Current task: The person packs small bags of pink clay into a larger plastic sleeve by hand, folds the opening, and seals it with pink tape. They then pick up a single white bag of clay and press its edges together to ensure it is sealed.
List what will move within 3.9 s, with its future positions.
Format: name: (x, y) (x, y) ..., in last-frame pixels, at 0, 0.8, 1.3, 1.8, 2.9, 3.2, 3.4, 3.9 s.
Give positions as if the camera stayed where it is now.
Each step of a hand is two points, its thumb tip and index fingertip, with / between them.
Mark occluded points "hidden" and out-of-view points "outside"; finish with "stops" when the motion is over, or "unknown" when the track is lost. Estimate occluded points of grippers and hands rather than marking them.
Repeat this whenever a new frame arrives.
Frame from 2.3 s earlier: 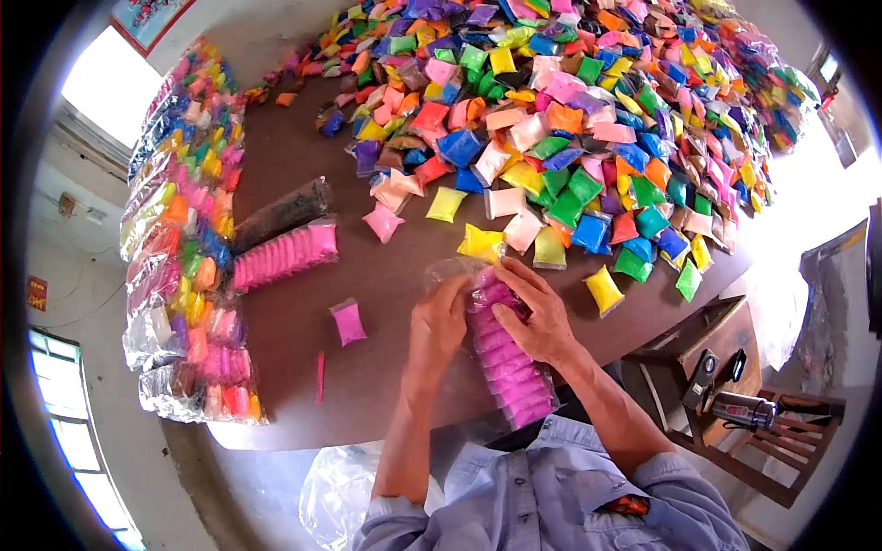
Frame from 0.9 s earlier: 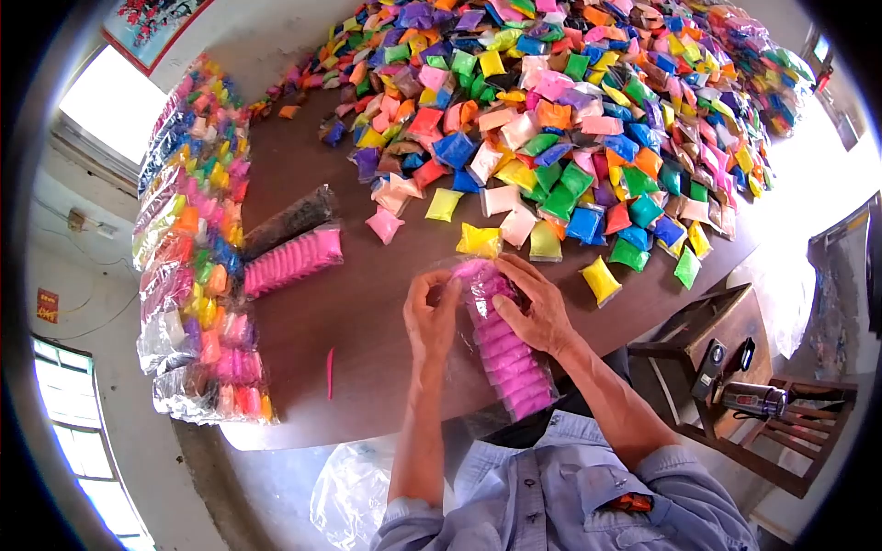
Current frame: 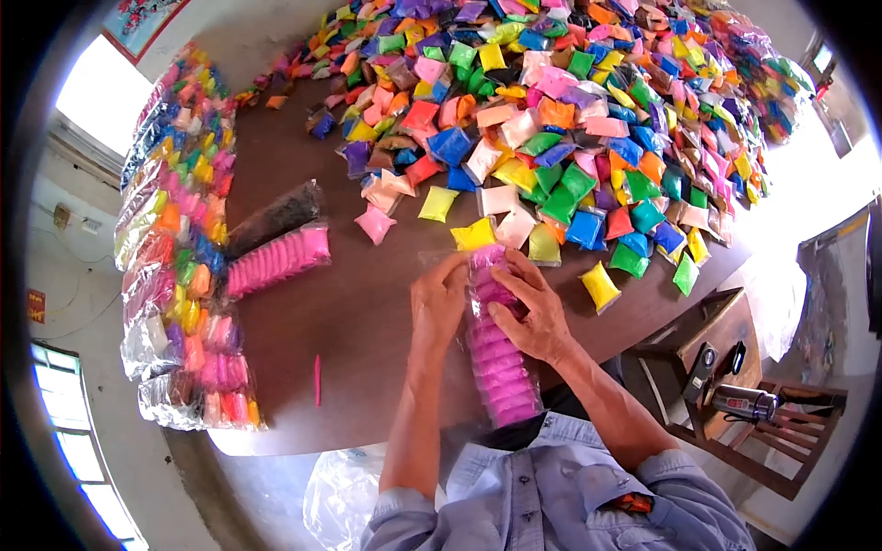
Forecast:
clear plastic sleeve of pink clay bags: (498, 342) (485, 357) (427, 368) (428, 377) (444, 388) (445, 389) (443, 393) (425, 397)
left hand: (462, 269)/(461, 258) (458, 383)/(453, 371) (429, 399)/(379, 371) (427, 409)/(384, 372) (430, 381)/(428, 375) (431, 379)/(429, 372) (429, 378)/(428, 368) (387, 399)/(380, 392)
right hand: (494, 310)/(495, 273) (499, 330)/(510, 296) (486, 367)/(480, 336) (472, 347)/(465, 328) (455, 368)/(453, 362) (458, 363)/(453, 358) (452, 370)/(437, 360) (445, 375)/(440, 369)

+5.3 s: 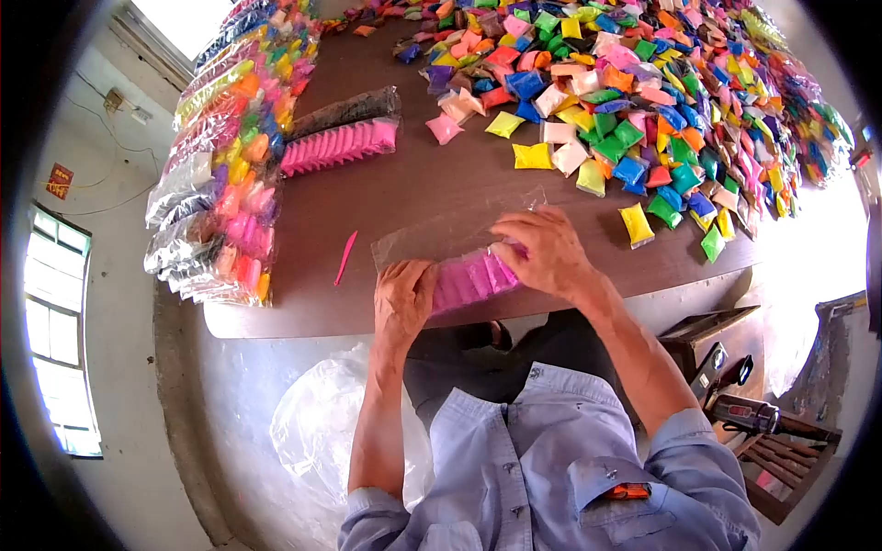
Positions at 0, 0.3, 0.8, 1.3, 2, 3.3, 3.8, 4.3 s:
left hand: (428, 271)/(429, 266) (434, 269)/(430, 267) (443, 264)/(439, 256) (454, 266)/(456, 258) (405, 235)/(391, 215) (412, 310)/(416, 303) stops
right hand: (498, 242)/(498, 230) (522, 238)/(527, 235) (501, 247)/(500, 230) (489, 255)/(492, 256) (463, 304)/(459, 281) (470, 308)/(468, 283) (544, 254)/(543, 233) (546, 263)/(549, 255)

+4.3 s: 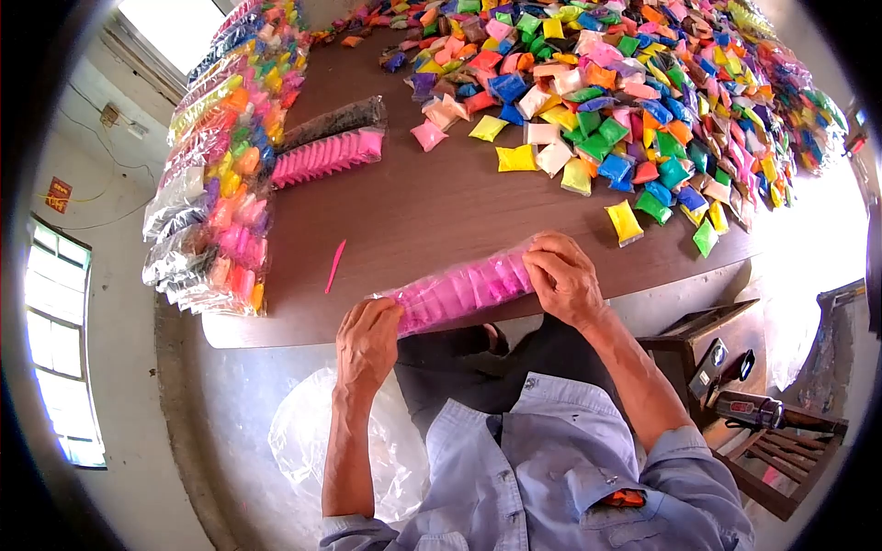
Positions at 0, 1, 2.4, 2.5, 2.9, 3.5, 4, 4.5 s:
clear plastic sleeve of pink clay bags: (466, 289) (464, 291) (444, 312) (441, 310) (401, 241) (333, 115) (332, 115) (321, 114)
left hand: (395, 317)/(397, 308) (501, 314)/(494, 274) (385, 350)/(379, 328) (374, 336)/(367, 316) (326, 227)/(332, 233) (281, 108)/(274, 115) (301, 111)/(288, 105) (338, 125)/(323, 107)
right hand: (529, 264)/(532, 256) (525, 297)/(524, 277) (520, 316)/(512, 285) (518, 307)/(509, 272) (456, 217)/(465, 201) (361, 83)/(378, 84) (354, 91)/(374, 93) (344, 92)/(367, 98)

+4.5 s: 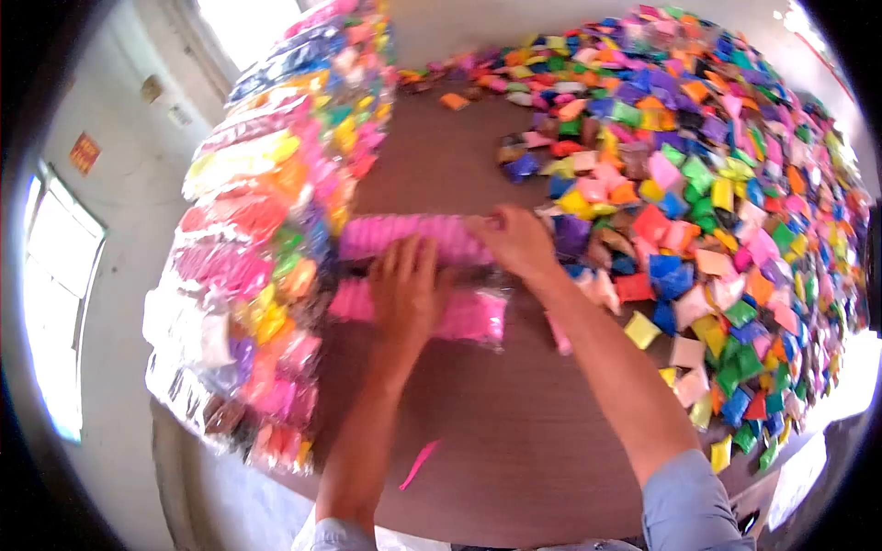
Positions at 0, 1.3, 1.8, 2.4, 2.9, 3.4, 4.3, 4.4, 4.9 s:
left hand: (445, 272)/(427, 239) (549, 518)/(535, 497) unknown
right hand: (463, 224)/(488, 230) (667, 515)/(673, 514) unknown

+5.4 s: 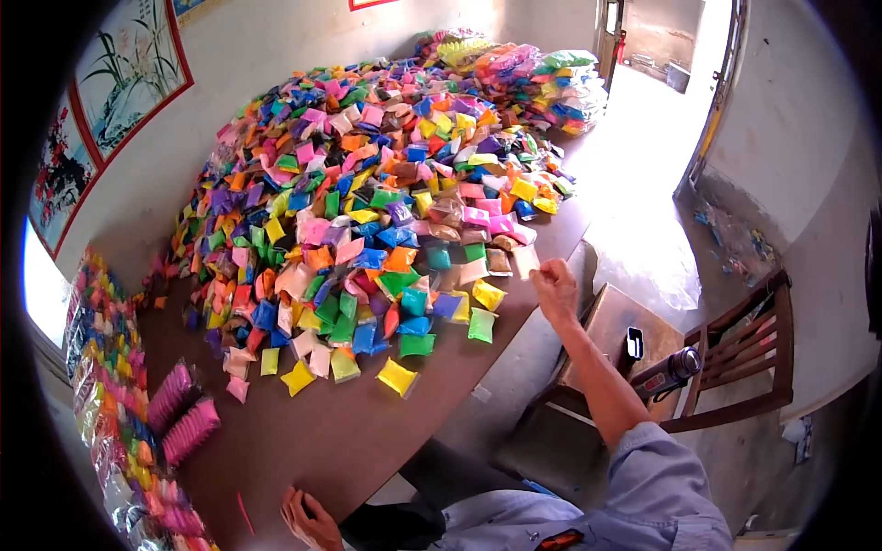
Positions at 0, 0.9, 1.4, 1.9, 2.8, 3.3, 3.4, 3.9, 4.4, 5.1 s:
small white clay bag: (525, 260) (327, 481) (329, 481) (328, 476) (313, 451) (317, 429) (315, 428) (322, 416) (321, 412) (312, 419)
left hand: (308, 495)/(301, 491) (316, 479)/(324, 481) (322, 480)/(327, 478) (318, 480)/(325, 481) (302, 453)/(309, 453) (306, 419)/(308, 417) (304, 419)/(306, 419) (317, 423)/(318, 423) (318, 421)/(322, 418) (306, 416)/(309, 415)
right hand: (531, 275)/(539, 273) (336, 477)/(336, 466) (334, 478)/(334, 469) (331, 480)/(331, 468) (319, 445)/(322, 444) (323, 421)/(326, 417) (321, 421)/(324, 416) (325, 409)/(330, 414) (325, 405)/(332, 410) (310, 412)/(319, 411)

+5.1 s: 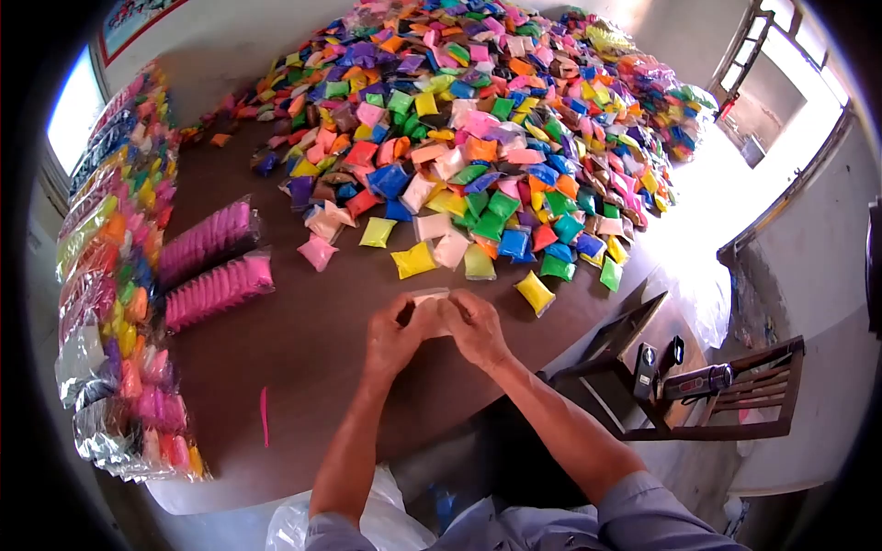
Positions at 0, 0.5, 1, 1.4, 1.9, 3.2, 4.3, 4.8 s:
small white clay bag: (431, 311) (437, 319) (438, 321) (435, 321) (444, 312) (447, 294) (439, 315) (443, 319)
left hand: (428, 305)/(425, 306) (432, 311)/(431, 313) (431, 308)/(429, 310) (432, 309)/(430, 308) (440, 311)/(437, 309) (448, 314)/(444, 308) (435, 306)/(437, 308) (436, 308)/(436, 308)

